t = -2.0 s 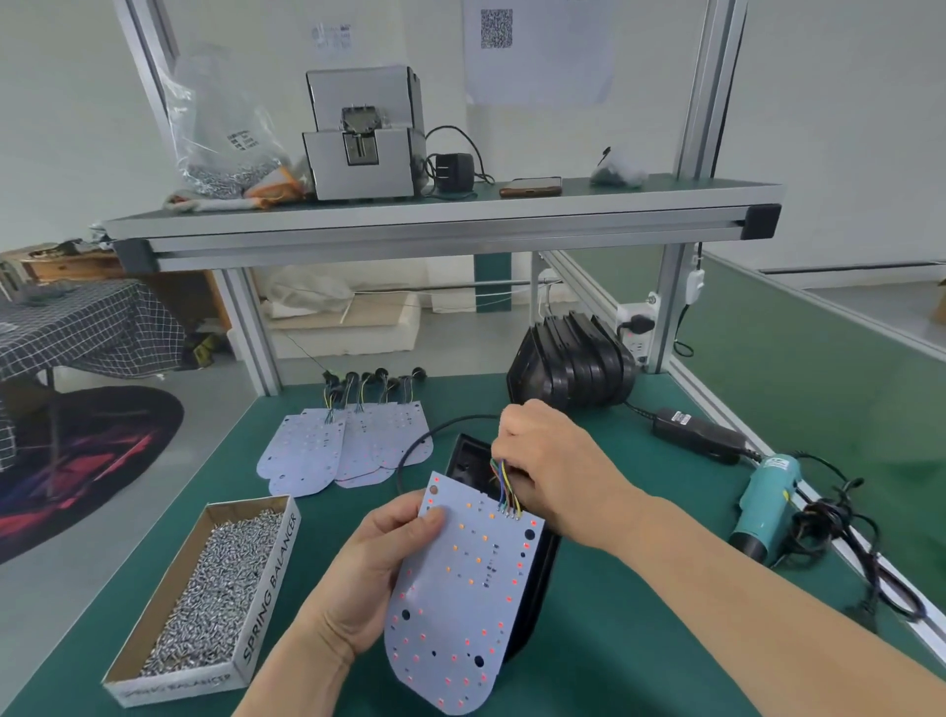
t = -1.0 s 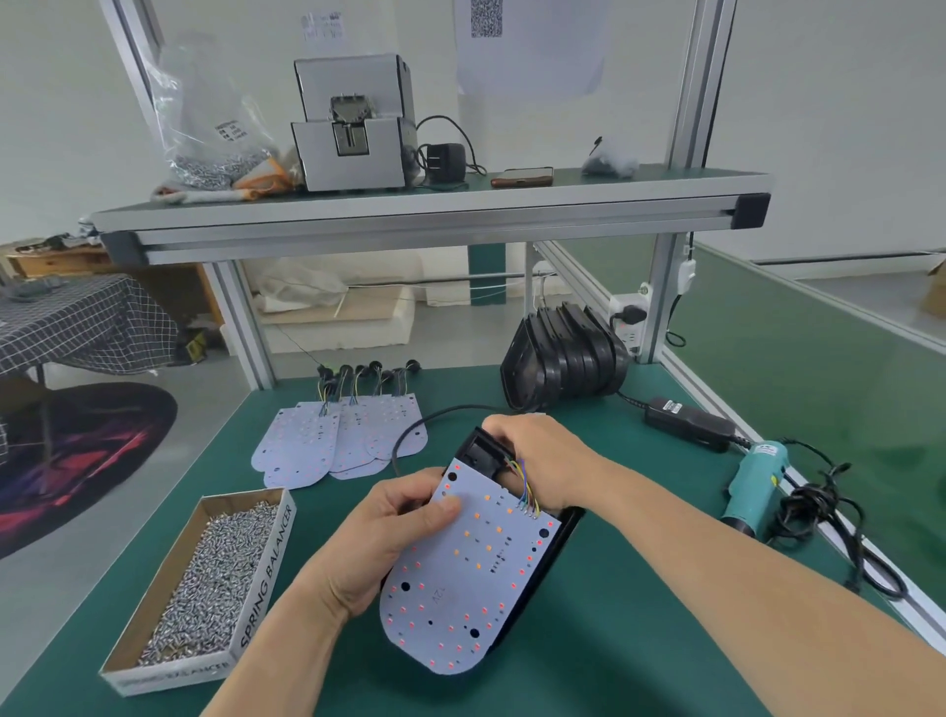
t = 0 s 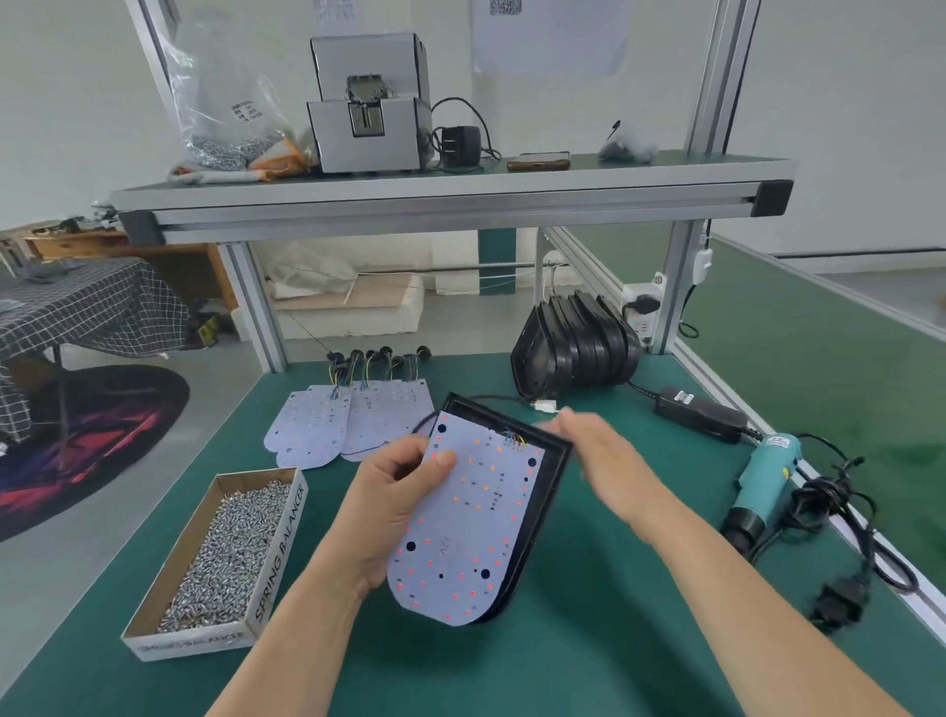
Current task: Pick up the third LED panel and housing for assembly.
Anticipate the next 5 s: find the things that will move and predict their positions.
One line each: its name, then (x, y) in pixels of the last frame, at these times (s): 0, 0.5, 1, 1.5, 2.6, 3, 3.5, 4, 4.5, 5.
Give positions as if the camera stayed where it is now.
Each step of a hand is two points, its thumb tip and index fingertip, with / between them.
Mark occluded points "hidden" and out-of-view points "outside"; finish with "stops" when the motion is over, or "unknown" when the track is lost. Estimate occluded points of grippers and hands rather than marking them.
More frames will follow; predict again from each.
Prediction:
white LED panel: (464, 517) (471, 531) (482, 525) (489, 556) (484, 531) (459, 554) hidden hidden hidden hidden
black lamp housing with cable: (532, 517) (533, 543) (487, 532) (490, 560) (477, 524) (463, 546) (449, 520) (447, 548) (450, 579) (464, 577)
left hand: (455, 455)/(448, 470) (449, 457)/(458, 478) (448, 451)/(455, 430) (472, 487)/(468, 457) (463, 486)/(464, 457) (432, 501)/(435, 466) (405, 485)/(424, 459) (471, 438)/(485, 384) (519, 480)/(503, 478) (489, 484)/(484, 473)
right hand: (558, 408)/(535, 445) (515, 470)/(529, 457) (515, 466)/(531, 482) (512, 512)/(468, 478) (574, 436)/(523, 451) (496, 533)/(469, 503) (525, 470)/(549, 490) (499, 461)/(535, 495) (516, 474)/(555, 497) (535, 482)/(565, 508)

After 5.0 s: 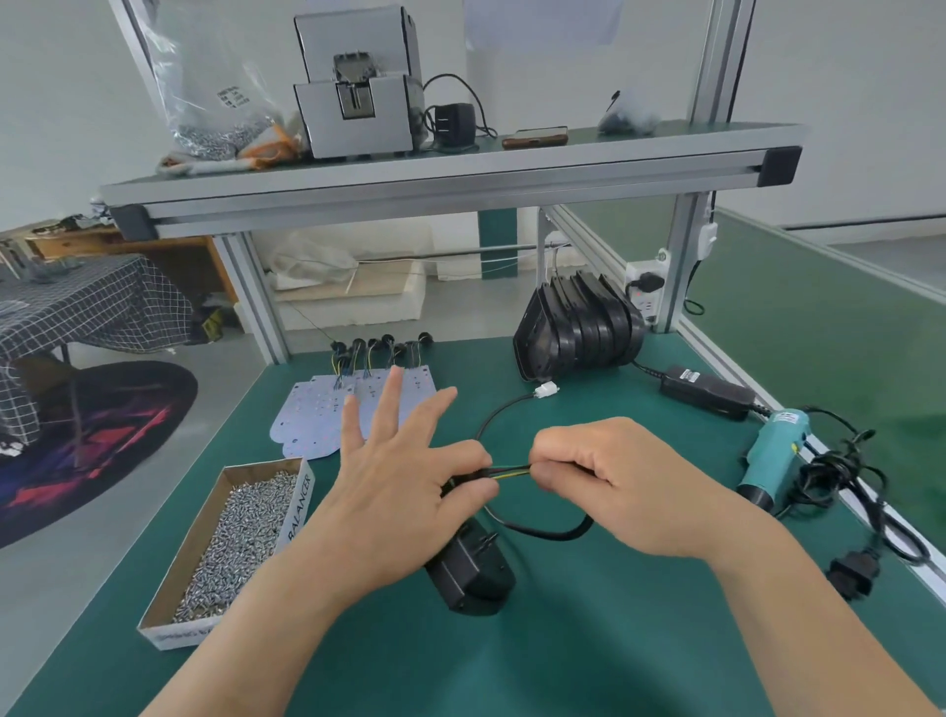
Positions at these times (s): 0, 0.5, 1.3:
black lamp housing with cable: (469, 562) (490, 549) (499, 476)
left hand: (490, 469)/(486, 459) (490, 470)/(489, 467) (471, 412)/(480, 359)
right hand: (537, 466)/(567, 491) (555, 454)/(582, 481) (538, 411)/(546, 440)

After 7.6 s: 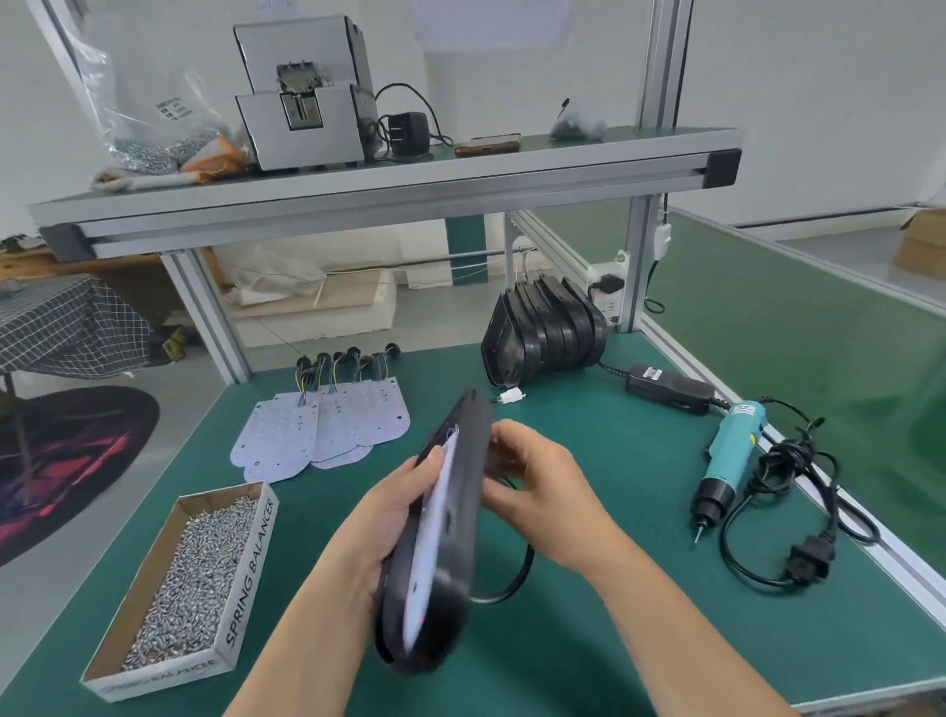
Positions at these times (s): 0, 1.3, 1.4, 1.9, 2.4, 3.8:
white LED panel: (429, 540) (456, 546) (457, 544) (459, 561) (495, 548) (488, 563)
black lamp housing with cable: (446, 532) (467, 522) (462, 523) (455, 536) (496, 550) (490, 565)
left hand: (448, 454)/(470, 474) (462, 519)/(454, 496) (460, 517)/(453, 497) (461, 523)/(450, 511) (468, 478)/(457, 464) (226, 546)/(222, 549)
right hand: (467, 482)/(468, 458) (470, 536)/(445, 476) (466, 541)/(447, 448) (473, 527)/(466, 519) (503, 476)/(509, 404) (509, 519)/(528, 524)

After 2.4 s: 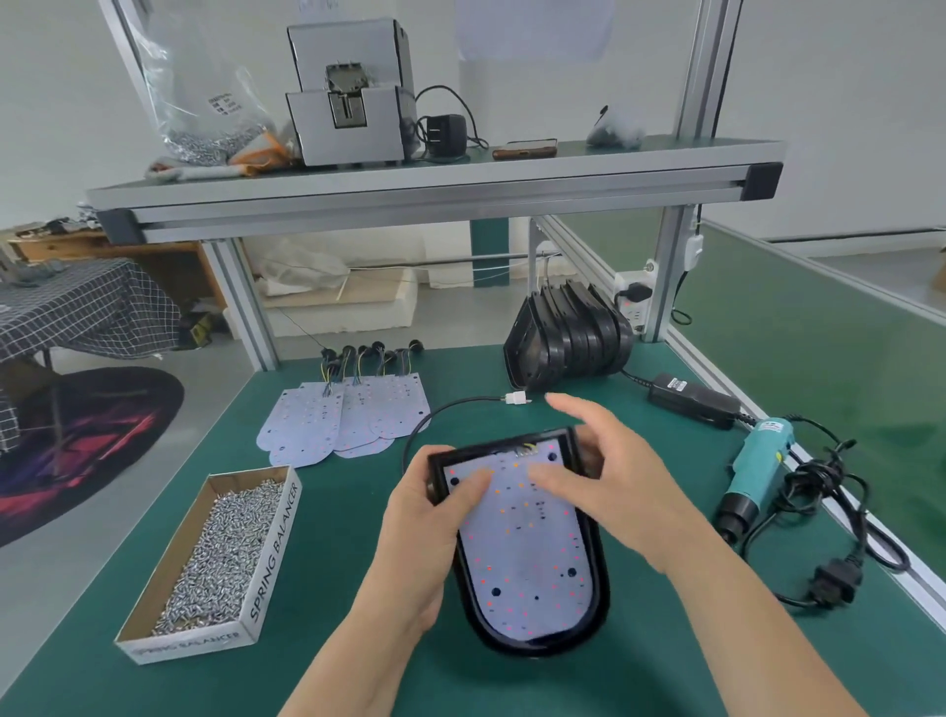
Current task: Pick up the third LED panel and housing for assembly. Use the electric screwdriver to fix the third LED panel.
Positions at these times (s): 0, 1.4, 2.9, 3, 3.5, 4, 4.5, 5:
white LED panel: (522, 541) (507, 559) (509, 560) (509, 559) (524, 585) (527, 568) stops
black lamp housing with cable: (523, 544) (509, 560) (509, 560) (509, 559) (525, 582) (528, 567) stops
teal electric screwdriver: (757, 473) (757, 473) (757, 473) (757, 473) (757, 473) (755, 460) (765, 457) (645, 383)
small silver screws: hidden hidden hidden hidden hidden hidden (491, 517) (536, 500)
left hand: (493, 473)/(483, 459) (251, 525)/(247, 527) (216, 510)/(222, 522) (214, 504)/(222, 515) (526, 494)/(528, 493) (507, 495)/(505, 498) (514, 505)/(520, 499) (528, 512)/(538, 512)
right hand: (527, 473)/(537, 404) (527, 518)/(546, 525) (527, 517)/(541, 521) (529, 519)/(543, 523) (520, 511)/(547, 522) (721, 473)/(770, 463) (742, 421)/(726, 434) (606, 360)/(627, 357)

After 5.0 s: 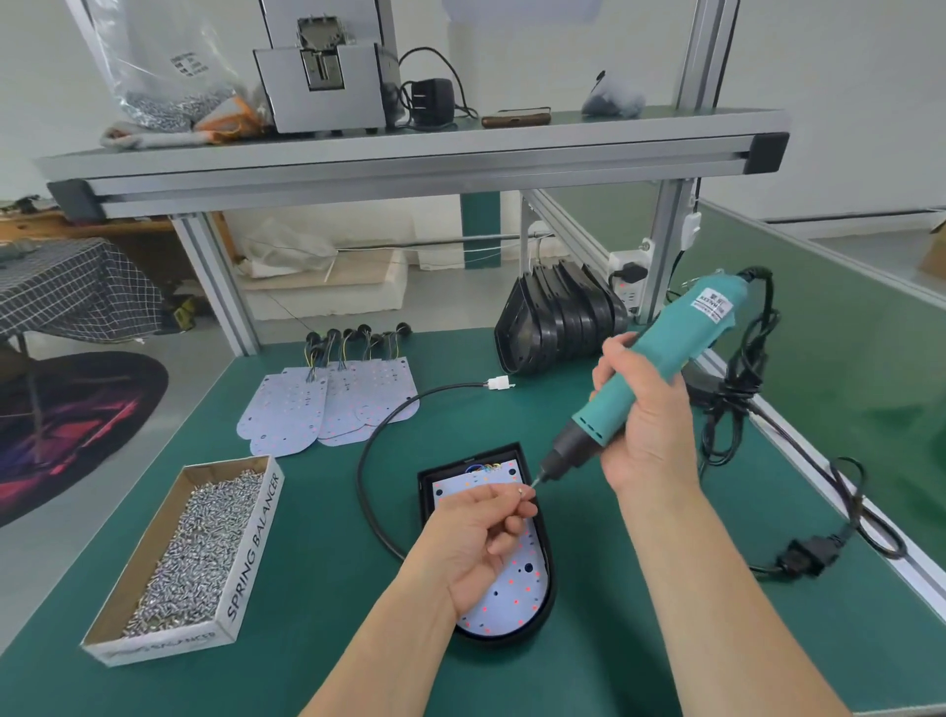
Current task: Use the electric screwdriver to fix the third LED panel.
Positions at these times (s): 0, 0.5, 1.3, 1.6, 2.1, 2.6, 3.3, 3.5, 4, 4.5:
teal electric screwdriver: (647, 370) (639, 370) (645, 373) (642, 366) (647, 351) (576, 362) (568, 366) (569, 365) (562, 365) (561, 365)
left hand: (519, 502)/(530, 502) (515, 500)/(527, 502) (517, 498)/(527, 495) (521, 496)/(534, 495) (499, 501)/(510, 481) (502, 506)/(484, 505) (504, 502)/(491, 505) stops
right hand: (602, 344)/(625, 340) (595, 341)/(612, 354) (597, 342)/(614, 359) (593, 343)/(607, 361) (595, 325)/(608, 343) (533, 350)/(549, 363) (529, 357)/(549, 375) stops

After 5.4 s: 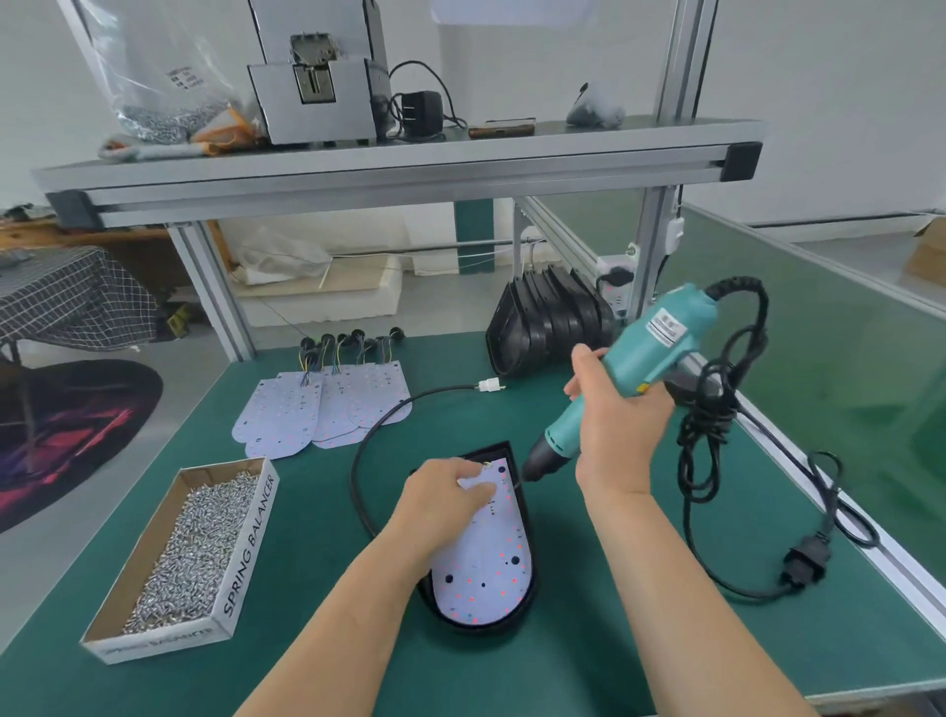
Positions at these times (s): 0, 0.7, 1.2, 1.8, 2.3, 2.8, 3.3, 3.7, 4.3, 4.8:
teal electric screwdriver: (624, 378) (660, 451) (673, 452) (668, 449) (677, 449) (662, 438) (647, 406) (559, 418) (545, 443) (546, 443)
left hand: (488, 482)/(488, 470) (477, 508)/(483, 521) (491, 544)/(502, 528) (496, 539)/(504, 524) (491, 536)/(490, 506) (492, 544)/(496, 536) (420, 511)/(402, 534) (475, 518)/(420, 531) (481, 514)/(439, 524) (480, 514)/(439, 525)
right hand: (579, 347)/(589, 362) (631, 401)/(647, 421) (640, 401)/(656, 423) (637, 402)/(656, 425) (647, 399)/(665, 424) (624, 392)/(645, 415) (599, 369)/(603, 387) (506, 400)/(521, 431) (495, 426)/(510, 454) (496, 424)/(511, 452)

